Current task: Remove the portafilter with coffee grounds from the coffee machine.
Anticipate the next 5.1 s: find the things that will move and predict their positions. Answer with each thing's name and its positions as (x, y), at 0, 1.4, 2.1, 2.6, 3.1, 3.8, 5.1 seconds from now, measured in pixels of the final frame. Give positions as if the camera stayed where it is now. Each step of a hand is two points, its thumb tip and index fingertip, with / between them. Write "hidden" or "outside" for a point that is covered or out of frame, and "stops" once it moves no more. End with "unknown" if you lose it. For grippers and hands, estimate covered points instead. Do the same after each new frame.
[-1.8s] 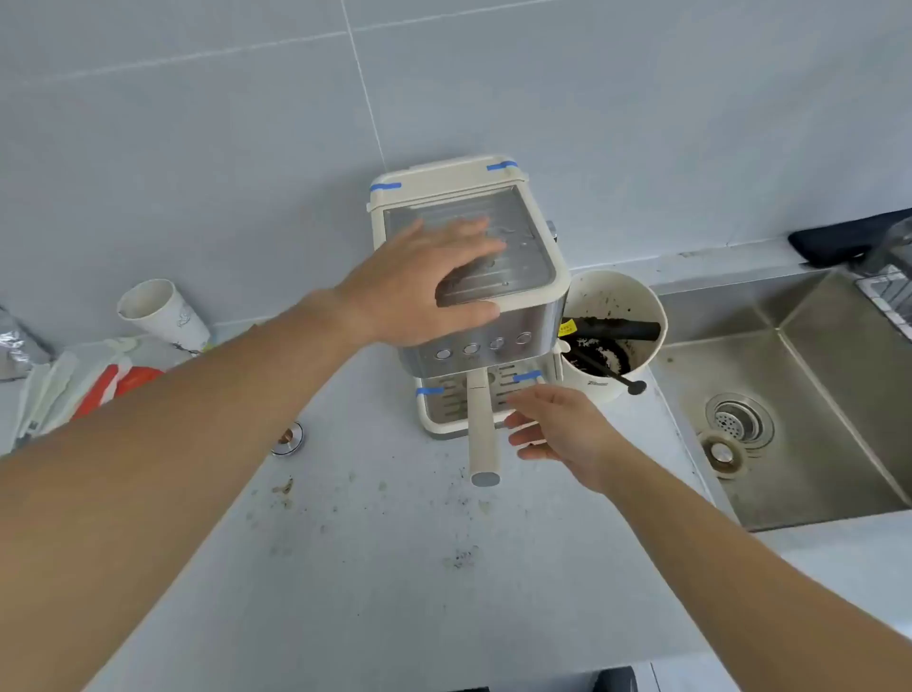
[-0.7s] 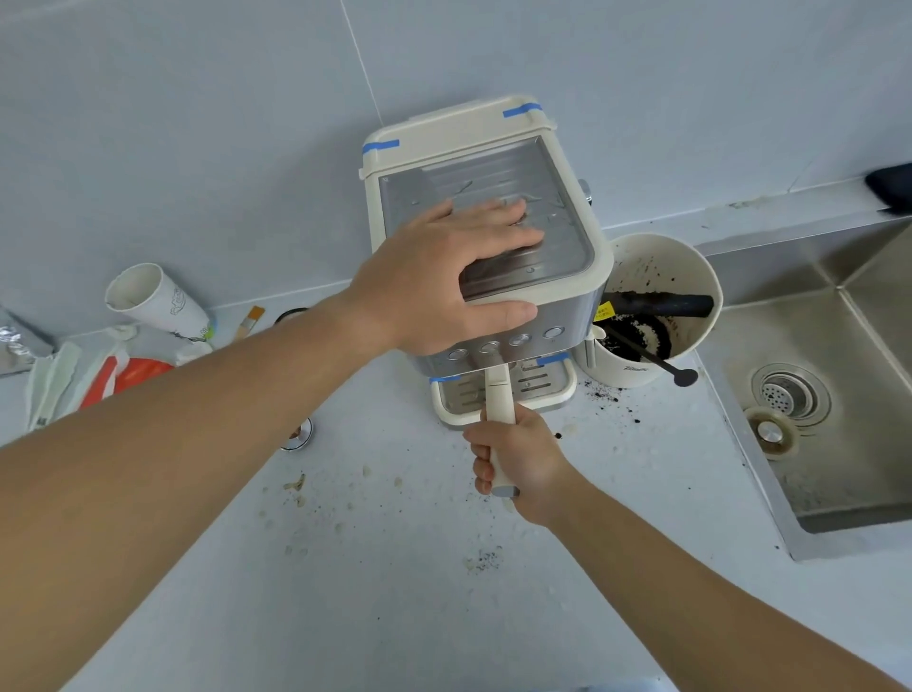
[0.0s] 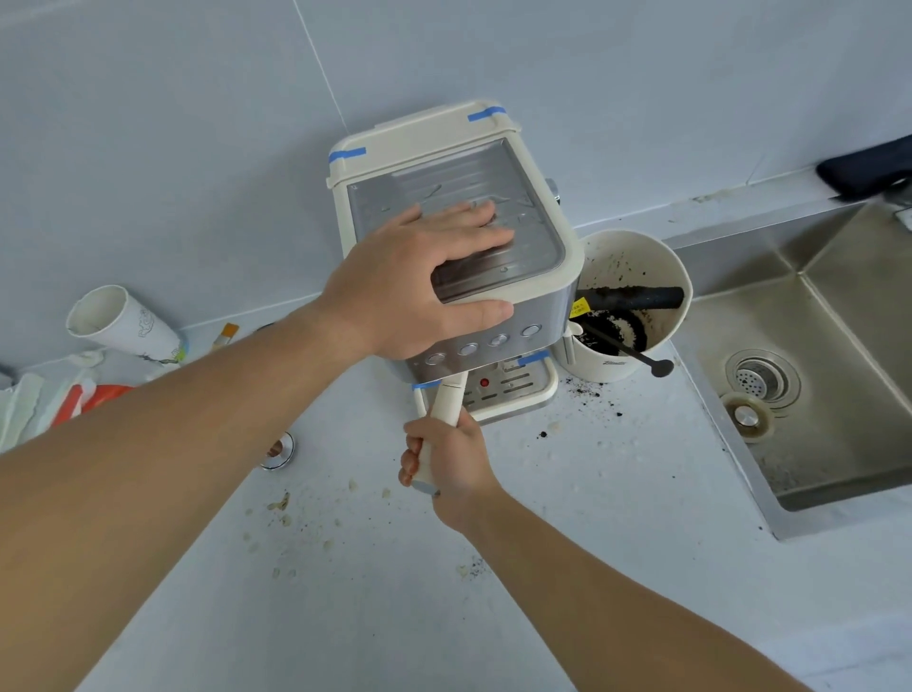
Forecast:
portafilter with cream handle: (450, 398) (422, 390) (445, 404) (465, 465) (531, 493) (711, 476) (737, 282)
left hand: (509, 301)/(513, 224) (510, 299)/(513, 223) (508, 302)/(514, 223) (508, 301)/(514, 220) (509, 302)/(514, 218) (523, 292)/(505, 212) (538, 282)/(500, 203)
right hand: (407, 438)/(420, 425) (375, 406)/(391, 391) (385, 439)/(404, 424) (416, 515)/(433, 495) (514, 576)/(511, 538) (739, 573)/(685, 528) (732, 331)/(717, 305)

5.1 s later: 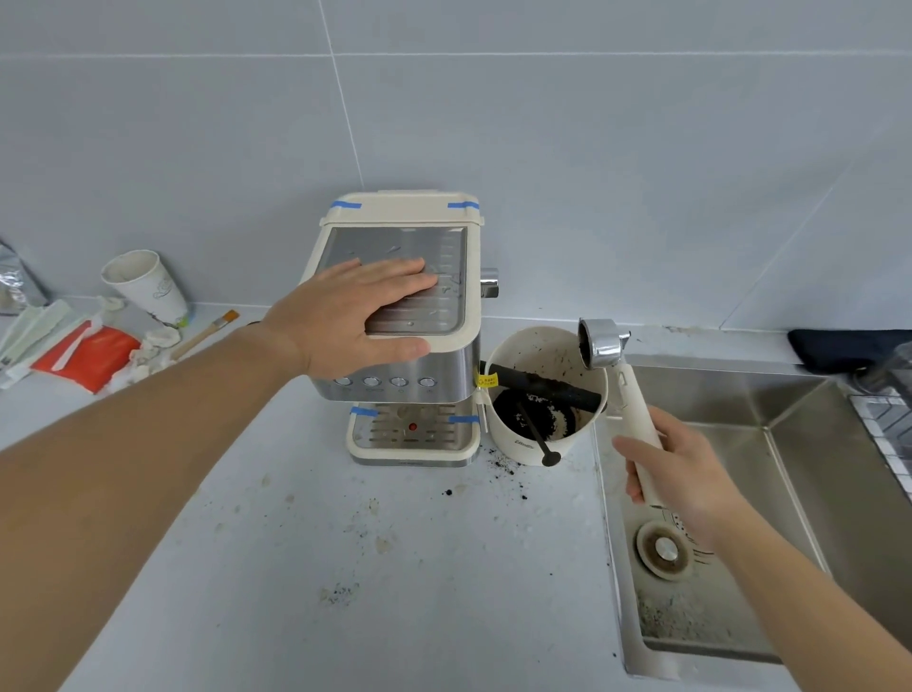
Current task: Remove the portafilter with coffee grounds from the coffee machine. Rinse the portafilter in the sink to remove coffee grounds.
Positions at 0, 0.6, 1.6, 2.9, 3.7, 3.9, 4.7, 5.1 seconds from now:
portafilter with cream handle: (631, 401) (604, 388) (600, 387) (595, 405) (623, 424) (646, 419) (844, 417) outside
left hand: (424, 340)/(433, 273) (425, 342)/(434, 273) (424, 340)/(433, 273) (424, 341)/(430, 276) (445, 341)/(437, 271) (462, 334)/(439, 273) (689, 335)/(684, 328) (839, 379)/(840, 385)
right hand: (617, 444)/(613, 417) (612, 445)/(611, 386) (605, 441)/(611, 385) (584, 441)/(591, 437) (627, 471)/(591, 445) (653, 468)/(620, 446) (881, 465)/(786, 440) outside/(887, 446)

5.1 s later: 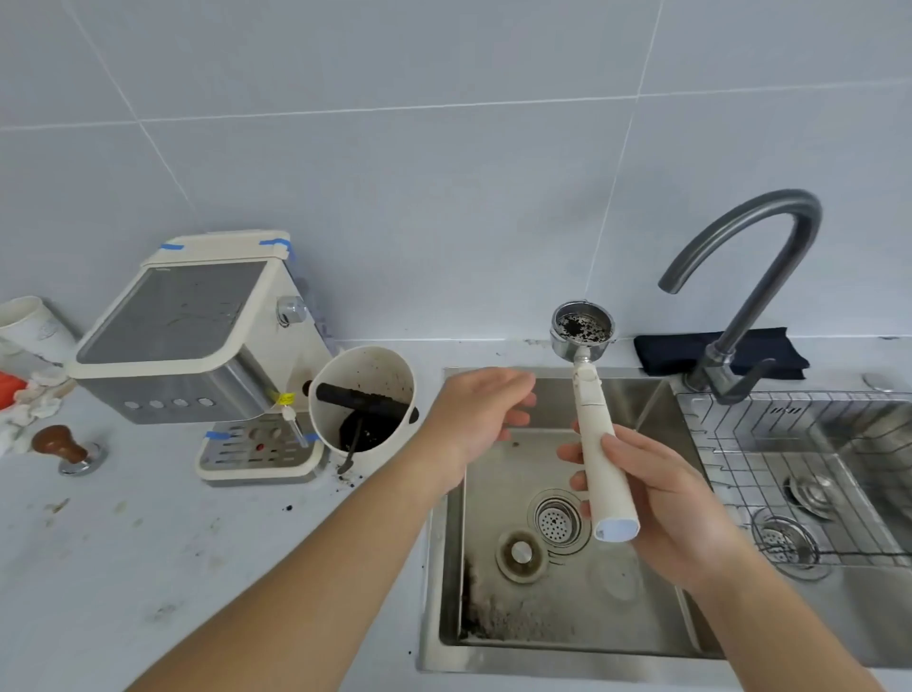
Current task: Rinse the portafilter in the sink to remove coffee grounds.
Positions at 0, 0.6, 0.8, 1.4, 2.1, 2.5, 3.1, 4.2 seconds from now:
portafilter with cream handle: (591, 410) (624, 408) (611, 405) (626, 394) (630, 387) (625, 380) (629, 388) (596, 389)
left hand: (530, 377)/(536, 383) (627, 386)/(627, 385) (621, 381)/(623, 382) (636, 377)/(636, 369) (638, 376)/(647, 363) (635, 369)/(644, 355) (639, 375)/(646, 367) (611, 377)/(619, 371)
right hand: (598, 447)/(566, 433) (626, 445)/(611, 417) (673, 416)/(673, 390) (747, 361)/(764, 346) (764, 371)/(764, 375) (764, 372)/(765, 376) stops

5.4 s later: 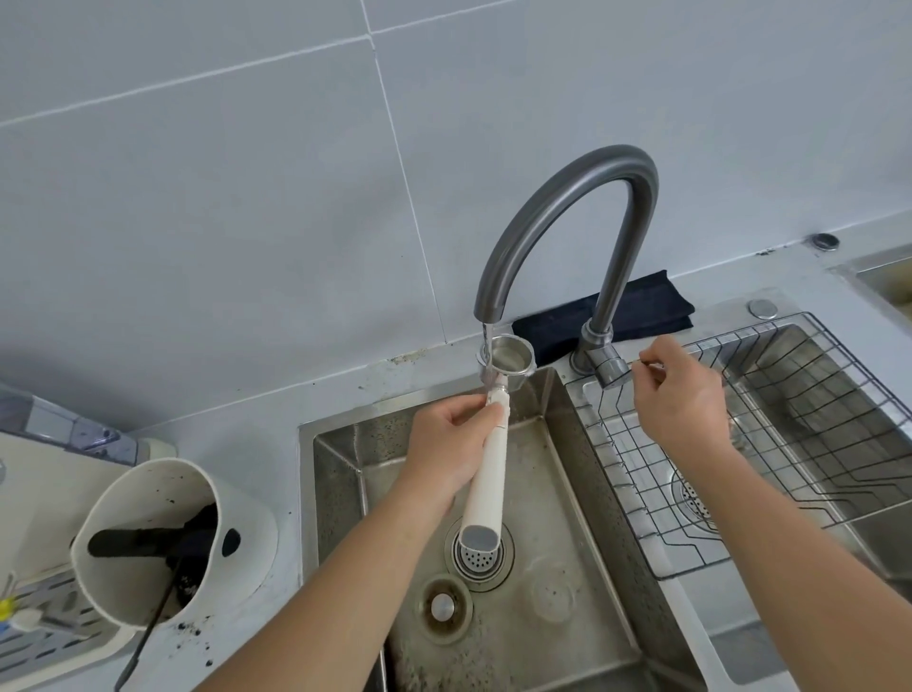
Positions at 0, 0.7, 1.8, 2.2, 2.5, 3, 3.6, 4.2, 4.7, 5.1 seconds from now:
portafilter with cream handle: (494, 431) (452, 443) (479, 418) (484, 388) (492, 369) (502, 349) (475, 425) (435, 447) (434, 414) (452, 396)
left hand: (504, 408)/(508, 400) (465, 424)/(478, 408) (482, 400)/(495, 404) (485, 376)/(498, 377) (494, 361)/(507, 363) (510, 331)/(519, 341) (484, 411)/(495, 402) (452, 436)/(455, 409) (449, 423)/(460, 392) (470, 399)/(478, 367)

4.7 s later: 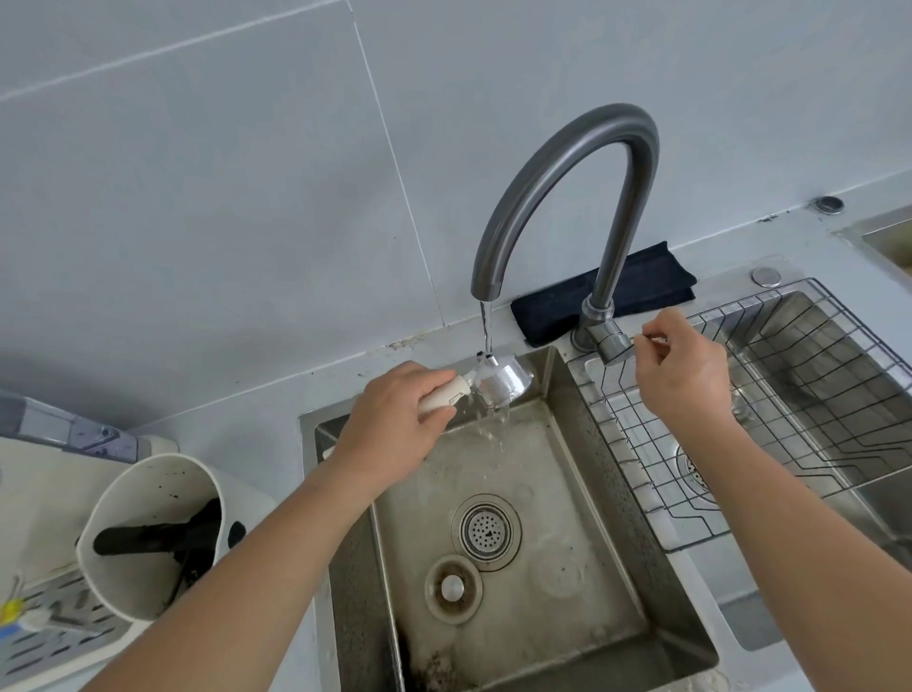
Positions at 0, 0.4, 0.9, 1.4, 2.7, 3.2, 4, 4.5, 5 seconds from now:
portafilter with cream handle: (435, 398) (452, 379) (480, 359) (443, 421) (460, 447) (453, 436) (437, 447) (420, 428) (402, 410)
left hand: (450, 406)/(460, 374) (470, 381)/(477, 348) (497, 362)/(494, 348) (458, 414)/(473, 402) (466, 432)/(473, 432) (455, 422)/(467, 409) (448, 429)/(454, 419) (437, 426)/(448, 413) (415, 415)/(415, 390)
right hand: (644, 337)/(647, 343) (643, 336)/(646, 342) (643, 337)/(647, 343) (644, 337)/(646, 343) (641, 336)/(644, 343) (640, 335)/(645, 341) (644, 327)/(651, 339) (641, 316)/(646, 324) (640, 315)/(646, 322)

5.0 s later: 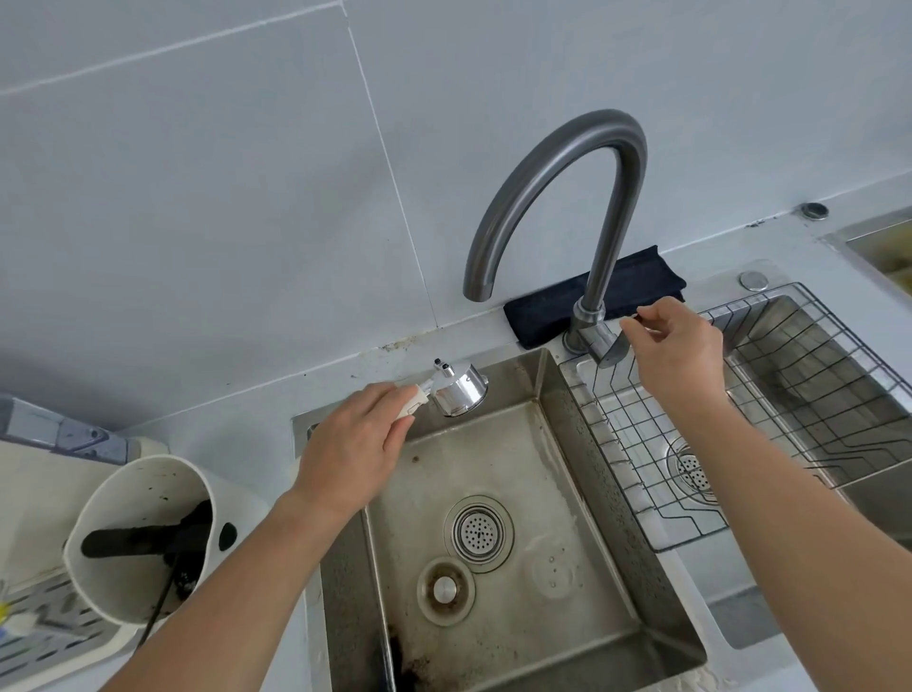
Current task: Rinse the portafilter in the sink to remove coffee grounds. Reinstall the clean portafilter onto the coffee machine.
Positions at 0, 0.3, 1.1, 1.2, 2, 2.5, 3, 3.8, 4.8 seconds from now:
portafilter with cream handle: (395, 411) (393, 412) (384, 451) (385, 454) (392, 511) (342, 557) (145, 691) outside outside
left hand: (407, 416)/(407, 391) (402, 424)/(407, 395) (396, 454)/(398, 417) (398, 458)/(402, 425) (393, 483)/(393, 463) (345, 518)/(349, 495) (163, 629)/(163, 600) outside outside
right hand: (630, 317)/(636, 324) (631, 316)/(636, 322) (640, 324)/(647, 306) (644, 332)/(647, 304) (481, 518)/(469, 529) outside/(336, 642) outside outside outside

